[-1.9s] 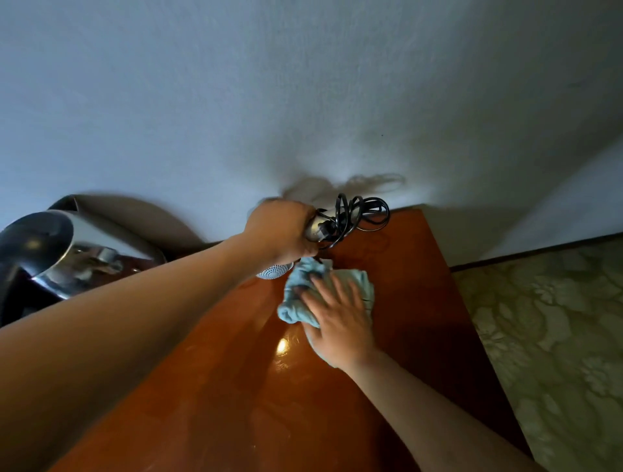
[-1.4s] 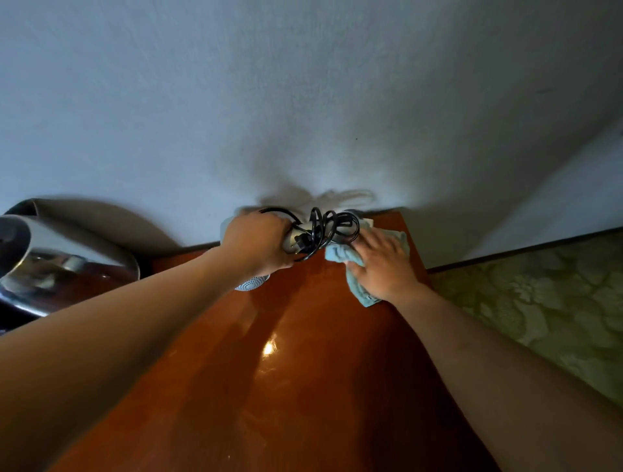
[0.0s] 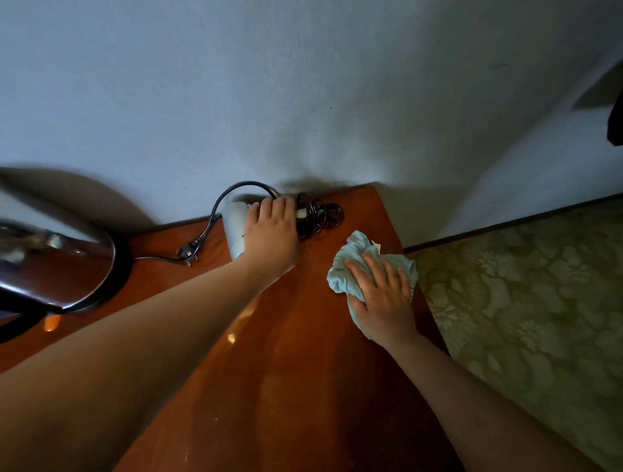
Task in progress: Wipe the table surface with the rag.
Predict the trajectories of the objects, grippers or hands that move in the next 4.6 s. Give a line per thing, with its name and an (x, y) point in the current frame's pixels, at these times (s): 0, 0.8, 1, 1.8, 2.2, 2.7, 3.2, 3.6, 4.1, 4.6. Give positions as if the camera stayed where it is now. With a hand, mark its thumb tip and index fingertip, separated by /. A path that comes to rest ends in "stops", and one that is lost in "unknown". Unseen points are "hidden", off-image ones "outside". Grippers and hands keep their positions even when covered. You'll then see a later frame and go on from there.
light blue rag: (370, 275) (391, 254) (389, 227) (397, 251) (439, 350) (445, 375) (402, 301) (426, 360) outside outside
left hand: (297, 241)/(290, 197) (383, 256)/(374, 229) (383, 223)/(370, 200) (394, 259)/(379, 230) (437, 373)/(417, 330) (444, 391)/(423, 345) (391, 326)/(372, 278) (417, 385)/(398, 334) outside/(447, 455) outside
right hand: (349, 294)/(352, 266) (373, 276)/(369, 234) (375, 247)/(370, 205) (384, 276)/(378, 232) (424, 387)/(414, 332) (428, 427)/(420, 360) (383, 328)/(373, 281) (408, 389)/(400, 337) outside/(444, 458) outside

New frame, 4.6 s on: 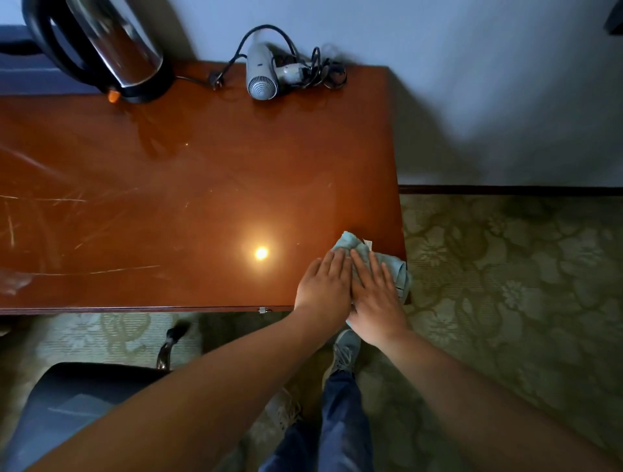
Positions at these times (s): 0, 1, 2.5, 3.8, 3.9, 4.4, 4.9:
light blue rag: (369, 272) (332, 149) (299, 214) (271, 233) (266, 249) (260, 256) (232, 152)
left hand: (351, 288)/(350, 249) (313, 156)/(306, 126) (275, 217)/(273, 186) (249, 244)/(246, 210) (244, 258)/(241, 224) (236, 262)/(234, 226) (200, 152)/(206, 142)
right hand: (338, 305)/(348, 255) (309, 175)/(310, 129) (271, 237)/(278, 190) (242, 260)/(248, 212) (236, 276)/(245, 227) (230, 284)/(241, 236) (213, 175)/(205, 142)

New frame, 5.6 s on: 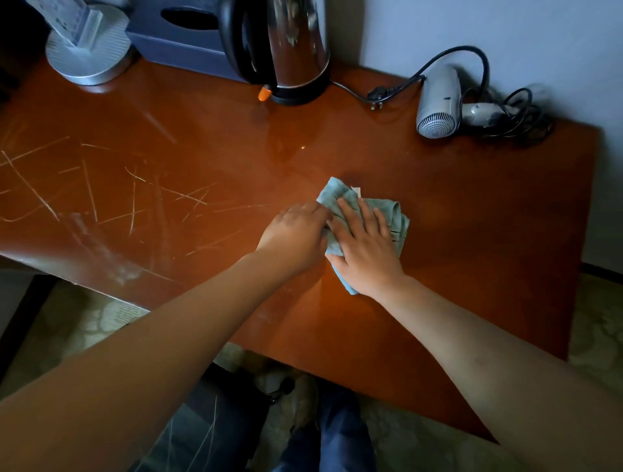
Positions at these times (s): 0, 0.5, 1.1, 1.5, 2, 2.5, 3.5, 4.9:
light blue rag: (362, 229) (351, 265) (334, 151) (332, 173) (328, 270) (315, 348) (287, 179) (262, 310)
left hand: (323, 231)/(329, 218) (319, 265)/(329, 223) (317, 152)/(308, 111) (316, 181)/(307, 139) (303, 280)/(305, 233) (287, 364)/(295, 312) (269, 184)/(256, 144) (232, 325)/(228, 280)
right hand: (328, 248)/(332, 216) (321, 279)/(323, 251) (302, 168)/(306, 126) (302, 194)/(306, 151) (293, 295)/(303, 245) (288, 374)/(294, 327) (256, 199)/(259, 155) (238, 343)/(235, 292)

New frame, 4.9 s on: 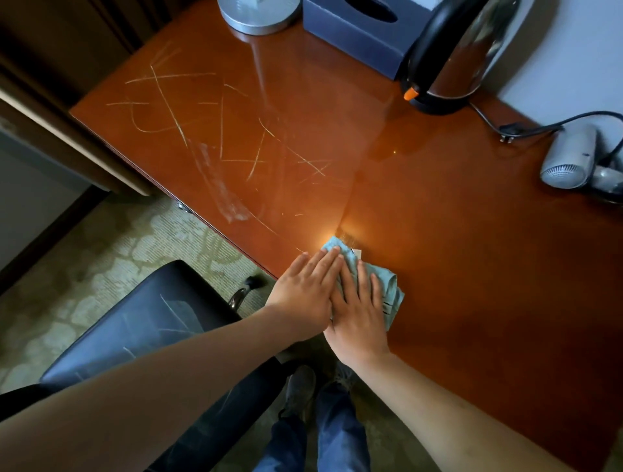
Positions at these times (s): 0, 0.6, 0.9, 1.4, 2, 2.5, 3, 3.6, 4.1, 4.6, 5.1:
light blue rag: (359, 287) (356, 167) (357, 154) (355, 100) (342, 129) (331, 219) (333, 255) (285, 220) (217, 153) (241, 181) (302, 216)
left hand: (331, 290)/(337, 250) (333, 161)/(332, 131) (335, 150)/(334, 118) (331, 92)/(336, 65) (318, 129)/(319, 99) (298, 231)/(295, 197) (302, 268)/(295, 231) (246, 228)/(248, 199) (176, 156)/(181, 134) (207, 190)/(207, 170) (272, 223)/(273, 203)
right hand: (321, 309)/(336, 262) (326, 185)/(330, 142) (330, 171)/(331, 130) (327, 118)/(333, 76) (313, 151)/(315, 112) (303, 246)/(296, 217) (307, 285)/(298, 249) (261, 248)/(251, 214) (194, 179)/(187, 150) (220, 204)/(213, 177) (285, 238)/(277, 209)

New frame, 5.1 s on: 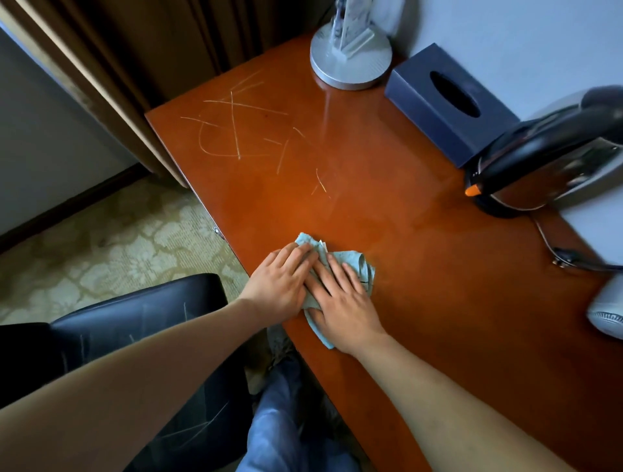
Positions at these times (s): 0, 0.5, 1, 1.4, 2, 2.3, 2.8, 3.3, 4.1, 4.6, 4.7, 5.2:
light blue rag: (331, 283) (345, 213) (356, 138) (345, 156) (315, 221) (312, 164) (303, 93) (290, 149) (276, 103) (274, 73) (274, 72) (267, 120)
left hand: (300, 283)/(306, 259) (317, 203)/(323, 188) (334, 120)/(348, 106) (316, 146)/(332, 126) (282, 219)/(289, 198) (280, 161)/(286, 144) (279, 81)/(285, 68) (262, 145)/(266, 122) (248, 95)/(253, 76) (249, 63)/(249, 48) (248, 62)/(249, 47) (242, 114)/(245, 94)
right hand: (308, 303)/(308, 267) (320, 226)/(325, 195) (329, 142)/(341, 115) (317, 166)/(325, 137) (287, 240)/(293, 210) (288, 181)/(290, 156) (281, 106)/(284, 79) (267, 166)/(271, 145) (251, 118)/(253, 90) (251, 82)/(250, 52) (249, 82)/(249, 53) (243, 136)/(243, 107)

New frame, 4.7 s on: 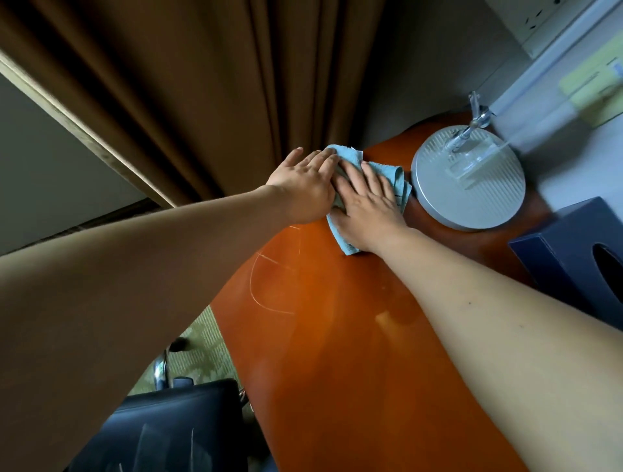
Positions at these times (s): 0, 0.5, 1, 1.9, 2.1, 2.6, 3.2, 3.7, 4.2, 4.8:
light blue rag: (364, 195) (352, 276) (355, 296) (256, 248) (251, 269) (311, 385) (306, 345) (260, 248) (343, 367) outside
left hand: (333, 180)/(334, 151) (320, 270)/(325, 231) (322, 288)/(328, 244) (219, 257)/(213, 218) (215, 283)/(207, 241) (279, 411)/(267, 344) (263, 357)/(262, 306) (218, 255)/(215, 220) (310, 388)/(302, 327) outside
right hand: (328, 204)/(334, 161) (314, 294)/(319, 248) (319, 312)/(324, 266) (226, 270)/(209, 231) (228, 295)/(206, 259) (289, 415)/(265, 370) (273, 380)/(264, 329) (234, 273)/(219, 235) (319, 394)/(304, 347) outside

